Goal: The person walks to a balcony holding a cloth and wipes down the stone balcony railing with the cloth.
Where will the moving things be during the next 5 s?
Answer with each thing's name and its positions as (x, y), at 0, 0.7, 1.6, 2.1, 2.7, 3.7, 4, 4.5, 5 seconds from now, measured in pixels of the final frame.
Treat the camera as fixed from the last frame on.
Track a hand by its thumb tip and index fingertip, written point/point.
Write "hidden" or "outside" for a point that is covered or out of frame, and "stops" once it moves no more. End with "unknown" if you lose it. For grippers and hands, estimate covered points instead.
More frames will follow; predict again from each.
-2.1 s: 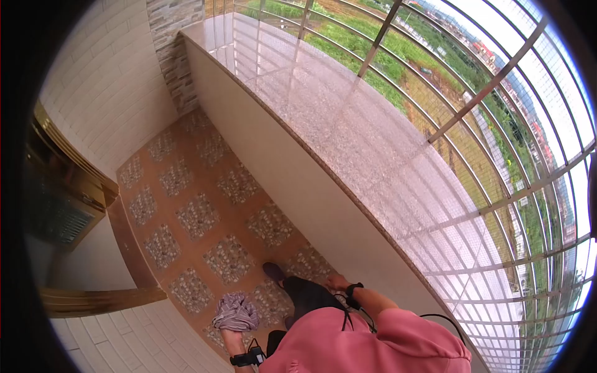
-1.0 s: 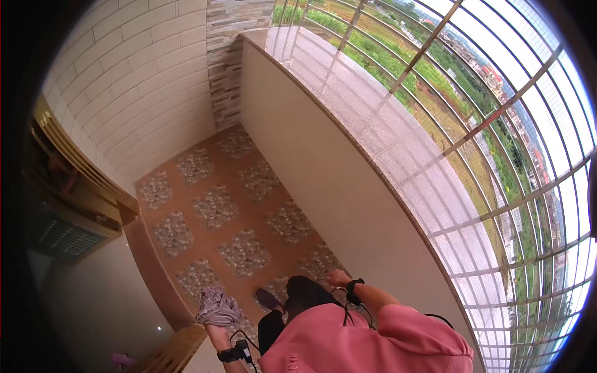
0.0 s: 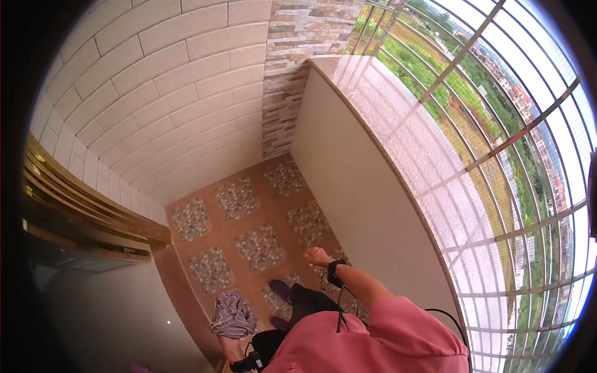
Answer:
right hand: (308, 261)/(308, 256) (296, 280)/(299, 281) (320, 270)/(323, 273) (328, 266)/(331, 267) (334, 275)/(336, 278) (325, 277)/(325, 278) (322, 275)/(324, 277) (321, 270)/(322, 272) (316, 271)/(318, 273)

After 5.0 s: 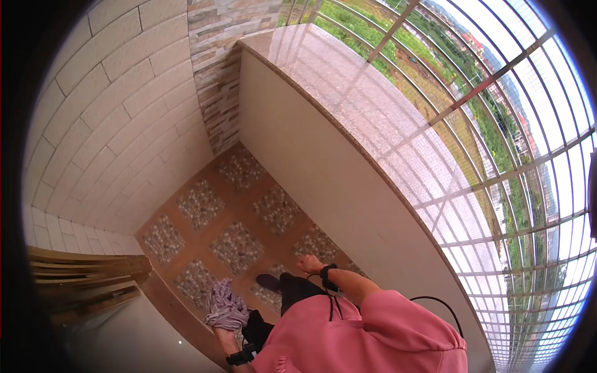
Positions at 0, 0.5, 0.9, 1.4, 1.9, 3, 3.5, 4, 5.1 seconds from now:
striped purple-grey cloth: hidden hidden hidden (180, 336) (168, 351) (145, 371) outside outside hidden
right hand: (297, 262)/(299, 263) (290, 265)/(292, 265) (276, 271)/(280, 271) (254, 276)/(258, 273) (227, 280)/(232, 280) (156, 279)/(161, 278) (119, 298)/(121, 297) (117, 325)/(119, 325) outside

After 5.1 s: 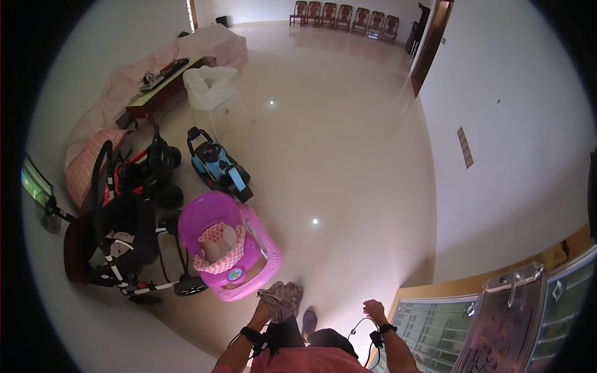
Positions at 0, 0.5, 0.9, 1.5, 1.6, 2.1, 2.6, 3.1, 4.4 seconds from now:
striped purple-grey cloth: (282, 299) (289, 223) (302, 182) (322, 131) (322, 128) (318, 104) (322, 89) (330, 74) (319, 52)
left hand: (283, 297)/(283, 287) (293, 220)/(295, 216) (303, 177)/(306, 175) (329, 131)/(327, 128) (329, 128)/(327, 126) (320, 102)/(320, 104) (325, 87)/(326, 90) (331, 72)/(329, 74) (324, 54)/(325, 54)
right hand: (365, 302)/(363, 303) (368, 293)/(366, 295) (361, 262)/(360, 265) (377, 175)/(375, 179) (376, 166)/(374, 169) (371, 155)/(369, 157) (363, 130)/(363, 134) (369, 93)/(368, 96) (352, 70)/(352, 72)

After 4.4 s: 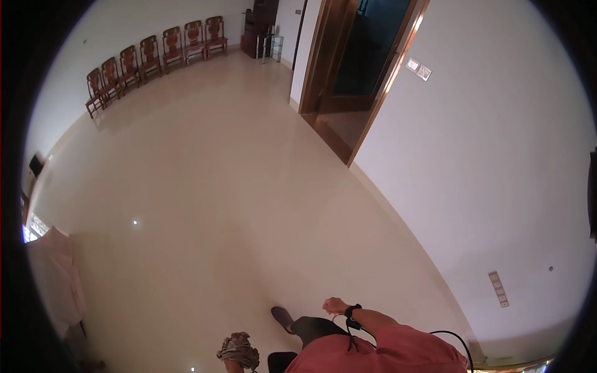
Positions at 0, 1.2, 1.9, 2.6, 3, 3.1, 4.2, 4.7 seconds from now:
striped purple-grey cloth: (238, 351) (160, 225) (157, 166) (134, 155) (130, 152) (130, 151) (144, 118) (139, 115)
left hand: (257, 349)/(247, 336) (172, 224)/(170, 217) (167, 164)/(168, 165) (141, 152)/(142, 151) (135, 149)/(135, 149) (135, 147)/(135, 147) (148, 116)/(150, 116) (143, 113)/(145, 113)
right hand: (323, 305)/(326, 308) (255, 241)/(257, 246) (230, 173)/(232, 177) (201, 165)/(204, 169) (189, 150)/(190, 154) (189, 150)/(190, 154) (194, 150)/(196, 151) (179, 138)/(181, 140)

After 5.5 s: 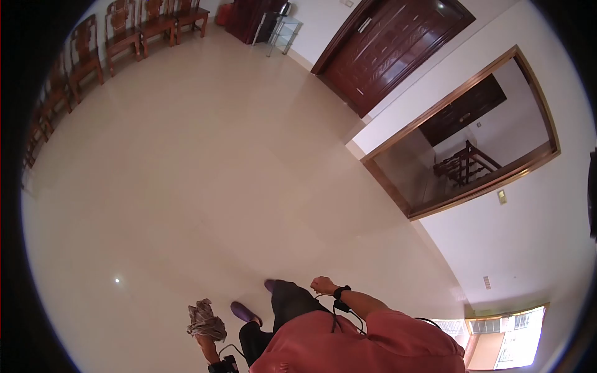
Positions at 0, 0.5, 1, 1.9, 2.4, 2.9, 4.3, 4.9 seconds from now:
striped purple-grey cloth: (205, 321) (224, 289) (239, 241) (194, 265) (191, 266) (138, 231) (63, 281) (53, 292)
left hand: (220, 311)/(209, 299) (242, 286)/(232, 273) (250, 259)/(241, 245) (202, 259)/(188, 251) (194, 255)/(184, 258) (139, 220)/(136, 223) (58, 272)/(60, 268) (51, 291)/(50, 291)
right hand: (311, 282)/(313, 286) (306, 262)/(307, 266) (317, 259)/(318, 264) (268, 208)/(271, 211) (229, 191)/(234, 194) (182, 162)/(186, 163) (89, 197)/(93, 197) (38, 217)/(40, 218)

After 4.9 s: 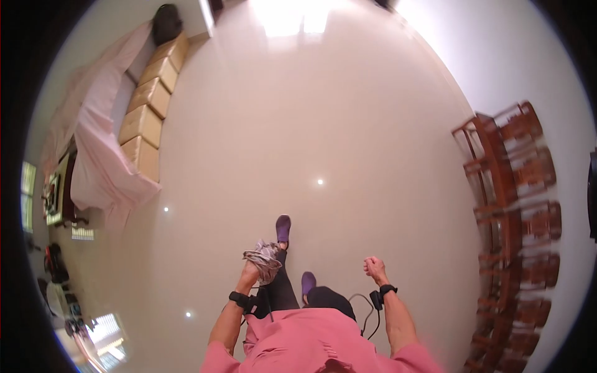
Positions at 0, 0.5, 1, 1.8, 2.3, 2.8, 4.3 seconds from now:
striped purple-grey cloth: (264, 260) (267, 175) (280, 130) (275, 79) (264, 36) (265, 24) outside
left hand: (267, 255)/(272, 245) (268, 166)/(268, 174) (279, 125)/(283, 125) (279, 78)/(279, 75) (269, 33)/(270, 33) (269, 22)/(268, 23) outside
right hand: (365, 258)/(363, 260) (362, 230)/(360, 234) (361, 173)/(359, 178) (345, 101)/(345, 105) (329, 75)/(328, 80) (326, 48)/(326, 51) (313, 12)/(313, 14)

